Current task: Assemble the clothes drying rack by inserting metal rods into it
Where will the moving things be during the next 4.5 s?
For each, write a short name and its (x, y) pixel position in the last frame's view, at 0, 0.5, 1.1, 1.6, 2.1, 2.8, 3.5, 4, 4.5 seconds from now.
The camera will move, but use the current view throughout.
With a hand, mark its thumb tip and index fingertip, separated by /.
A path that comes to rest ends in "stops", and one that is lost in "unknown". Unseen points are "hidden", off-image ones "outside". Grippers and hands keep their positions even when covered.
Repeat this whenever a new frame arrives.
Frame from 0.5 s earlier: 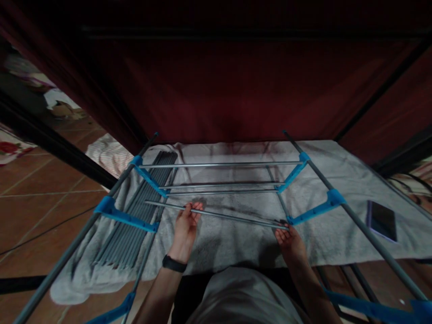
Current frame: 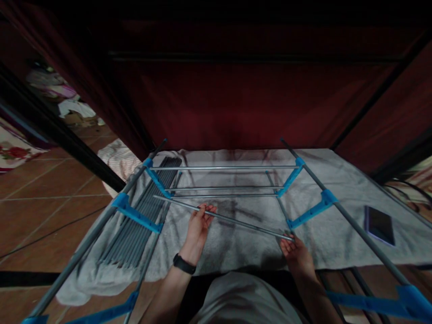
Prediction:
gray metal rod: (224, 218) (222, 211) (232, 187) (229, 194) (229, 181) (223, 171) (227, 181) (249, 224) (246, 230)
left hand: (206, 206)/(204, 207) (226, 206)/(224, 206) (234, 214)/(231, 207) (223, 213)/(221, 210) (220, 200)/(218, 199) (212, 178)/(213, 175) (216, 188)/(218, 186) (214, 230)/(221, 227) (209, 221)/(211, 219)
right hand: (293, 240)/(293, 238) (280, 246)/(278, 245) (242, 241)/(241, 244) (287, 219)/(287, 220) (309, 219)/(313, 217) (300, 199)/(303, 202) (300, 202)/(309, 200) (253, 223)/(251, 215) (253, 228)/(252, 229)

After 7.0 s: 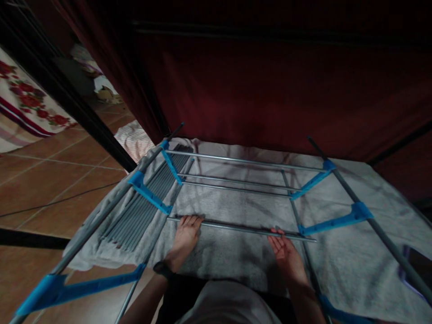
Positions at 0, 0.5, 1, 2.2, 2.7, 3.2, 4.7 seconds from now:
gray metal rod: (238, 228) (236, 230) (234, 232) (233, 222) (237, 211) (233, 207) (233, 206)
left hand: (193, 231)/(204, 220) (199, 230)/(208, 225) (209, 232)/(218, 229) (213, 226)/(220, 220) (213, 212)/(218, 210) (203, 207)/(211, 203) (201, 199)/(200, 203)
right hand: (282, 235)/(280, 232) (281, 235)/(279, 234) (279, 234)/(277, 235) (277, 216)/(277, 217) (279, 218)/(283, 218) (274, 217)/(275, 216) (273, 215)/(276, 214)

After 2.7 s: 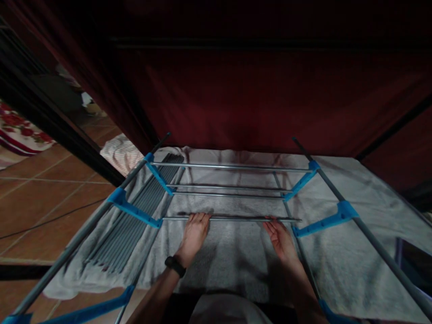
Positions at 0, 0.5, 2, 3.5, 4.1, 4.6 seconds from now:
gray metal rod: (229, 219) (226, 214) (226, 213) (226, 211) (227, 211) (224, 213)
left hand: (206, 221)/(211, 219) (195, 217)/(203, 212) (193, 209)/(191, 213) (195, 209)/(190, 212) stops
right hand: (273, 222)/(277, 221) (267, 221)/(269, 220) stops

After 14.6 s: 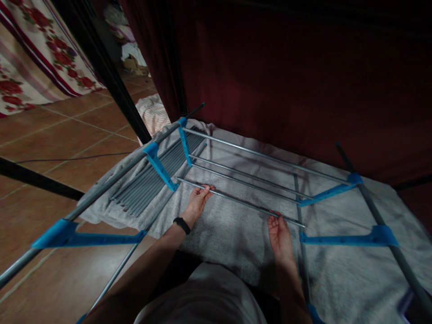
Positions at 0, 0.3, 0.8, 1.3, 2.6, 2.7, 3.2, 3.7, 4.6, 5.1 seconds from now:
left hand: (210, 187)/(207, 188) (211, 187)/(207, 188) (211, 188)/(207, 187) (211, 188)/(207, 187) (210, 188)/(207, 187) (210, 188)/(207, 187) (211, 190)/(206, 187) (204, 182)/(205, 187) (211, 186)/(209, 185) (216, 183)/(214, 180)

